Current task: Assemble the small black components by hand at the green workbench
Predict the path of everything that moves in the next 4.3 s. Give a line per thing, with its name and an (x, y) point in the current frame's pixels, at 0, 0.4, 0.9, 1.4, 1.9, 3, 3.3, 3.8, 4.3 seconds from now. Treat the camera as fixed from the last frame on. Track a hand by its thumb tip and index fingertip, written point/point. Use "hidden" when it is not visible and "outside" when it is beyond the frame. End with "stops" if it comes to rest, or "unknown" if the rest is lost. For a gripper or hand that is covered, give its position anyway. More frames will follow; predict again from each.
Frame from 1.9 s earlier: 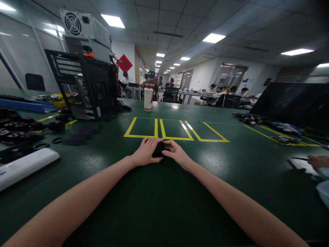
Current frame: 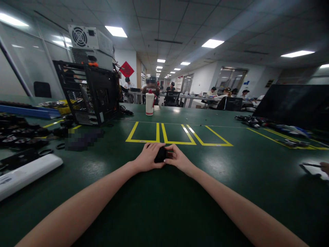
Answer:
small black plastic component: (160, 155) (160, 155) (160, 155) (160, 155) (160, 155) (161, 154) (161, 152) (157, 148) (159, 151)
left hand: (164, 163)/(167, 146) (164, 164)/(167, 146) (164, 164)/(167, 145) (165, 164)/(167, 146) (165, 164)/(167, 146) (165, 163)/(167, 145) (165, 160)/(165, 143) (162, 152)/(162, 142) (165, 159)/(162, 145)
right hand: (166, 162)/(166, 150) (166, 156)/(165, 148) (166, 154)/(165, 149) (167, 154)/(166, 149) (166, 156)/(167, 150) (166, 160)/(165, 149) (168, 153)/(168, 146) (172, 162)/(172, 152) (170, 169)/(171, 155)

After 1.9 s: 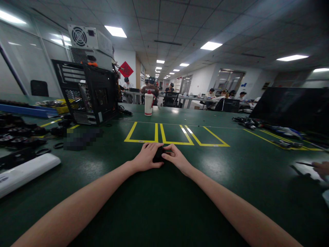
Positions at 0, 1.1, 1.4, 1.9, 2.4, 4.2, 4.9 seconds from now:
small black plastic component: (158, 154) (159, 154) (159, 152) (155, 148) (158, 151) hidden hidden
small black insert piece: hidden hidden hidden (172, 158) (171, 161) (159, 169) (173, 160)
left hand: (163, 164)/(165, 146) (163, 163)/(165, 145) (163, 159)/(163, 143) (160, 152)/(160, 142) (163, 159)/(160, 145) unknown
right hand: (164, 156)/(165, 150) (164, 159)/(163, 149) (166, 153)/(166, 146) (170, 162)/(170, 151) (168, 169)/(169, 155) (152, 174)/(153, 166) (169, 161)/(169, 158)

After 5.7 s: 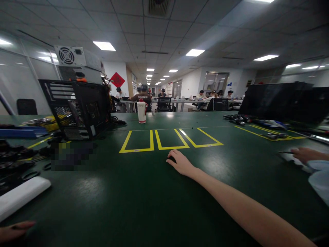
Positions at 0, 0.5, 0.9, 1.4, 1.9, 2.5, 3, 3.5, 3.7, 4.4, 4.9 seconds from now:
small black plastic component: hidden (151, 159) (157, 154) (154, 159) stops
right hand: (168, 161)/(168, 158) (162, 156)/(161, 154) (161, 156)/(160, 150) (160, 163)/(158, 154) (159, 158)/(158, 154) (159, 158)/(158, 155) (158, 161)/(157, 154) stops

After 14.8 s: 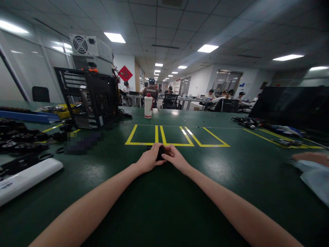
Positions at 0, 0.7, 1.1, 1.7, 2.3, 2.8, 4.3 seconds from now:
small black plastic component: (160, 153) (160, 154) (160, 154) (160, 153) (160, 153) (161, 153) (154, 154)
left hand: (165, 161)/(165, 146) (165, 162)/(164, 147) (165, 162)/(164, 146) (165, 162)/(164, 146) (165, 162)/(164, 146) (164, 162)/(165, 145) (158, 163)/(158, 147)

